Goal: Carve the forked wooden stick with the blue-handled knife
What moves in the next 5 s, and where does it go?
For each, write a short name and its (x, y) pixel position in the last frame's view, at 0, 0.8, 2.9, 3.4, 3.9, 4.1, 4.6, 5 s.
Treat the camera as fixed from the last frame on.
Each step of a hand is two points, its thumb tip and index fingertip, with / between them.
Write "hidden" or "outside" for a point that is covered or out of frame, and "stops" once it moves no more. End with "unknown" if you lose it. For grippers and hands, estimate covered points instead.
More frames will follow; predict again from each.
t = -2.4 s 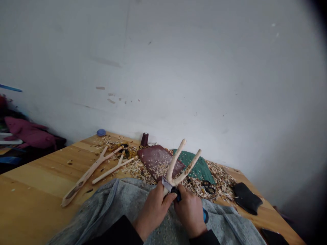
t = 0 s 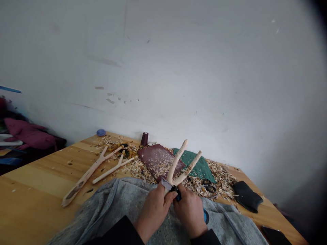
left hand: (171, 192)/(171, 190) (170, 191)/(169, 200) (172, 191)/(171, 191) (172, 191)/(173, 189) unknown

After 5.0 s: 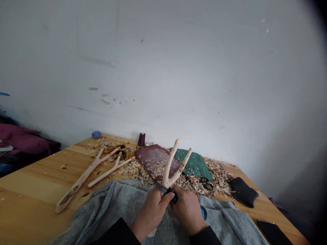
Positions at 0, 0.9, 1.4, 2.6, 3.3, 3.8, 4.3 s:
left hand: (171, 192)/(172, 190) (170, 193)/(169, 184) (170, 192)/(173, 187) (169, 192)/(170, 192) (170, 191)/(169, 186) (171, 197)/(172, 188) (171, 196)/(171, 200)

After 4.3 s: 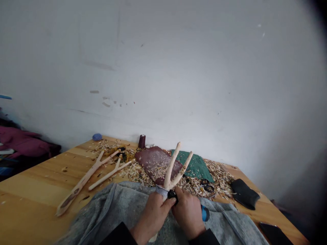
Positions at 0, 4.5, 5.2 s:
left hand: (171, 199)/(172, 202) (177, 198)/(170, 193) (177, 195)/(171, 204)

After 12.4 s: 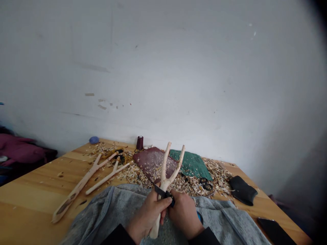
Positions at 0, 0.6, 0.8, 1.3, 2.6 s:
left hand: (174, 197)/(170, 193) (171, 194)/(166, 202) (171, 193)/(166, 203) (173, 192)/(168, 202) (171, 197)/(166, 205)

